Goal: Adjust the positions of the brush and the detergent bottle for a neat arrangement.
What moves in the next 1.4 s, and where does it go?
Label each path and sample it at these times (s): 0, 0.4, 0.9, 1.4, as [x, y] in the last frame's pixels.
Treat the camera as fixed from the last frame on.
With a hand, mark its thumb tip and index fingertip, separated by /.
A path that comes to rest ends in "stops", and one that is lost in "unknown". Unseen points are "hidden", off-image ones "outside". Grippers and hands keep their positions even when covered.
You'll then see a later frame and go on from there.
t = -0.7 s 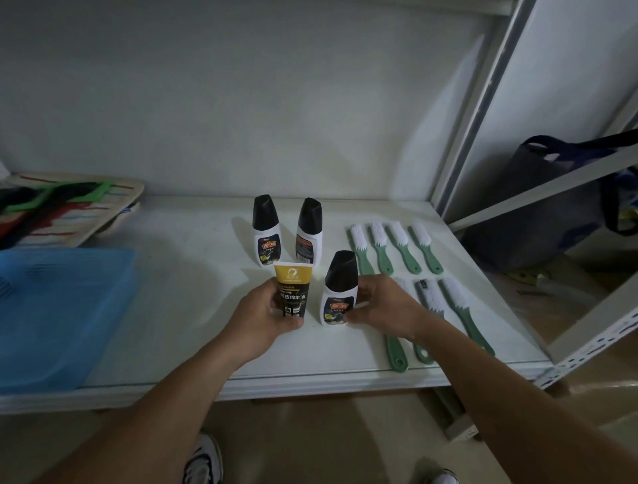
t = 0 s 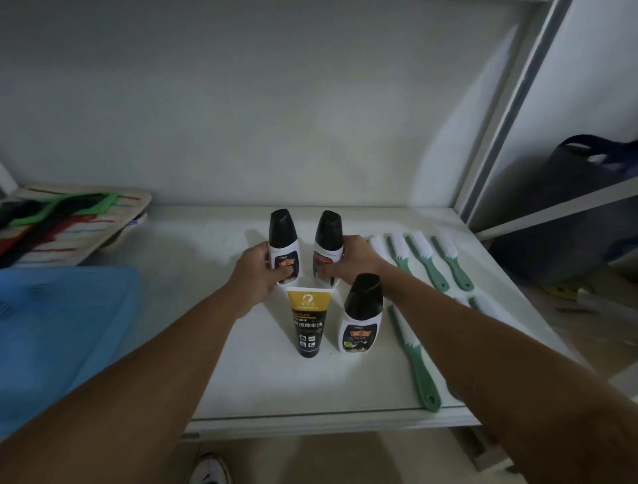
white bottle with black cap: [284, 248] [301, 260] [302, 263] [307, 261]
white bottle with black cap: [328, 248] [359, 256] [354, 261] [358, 262]
left hand: [295, 275]/[288, 256] [308, 288]/[309, 271] [308, 277]/[316, 274] [308, 288]/[315, 273]
right hand: [321, 276]/[323, 262] [349, 277]/[345, 273] [366, 283]/[358, 277] [365, 290]/[359, 281]

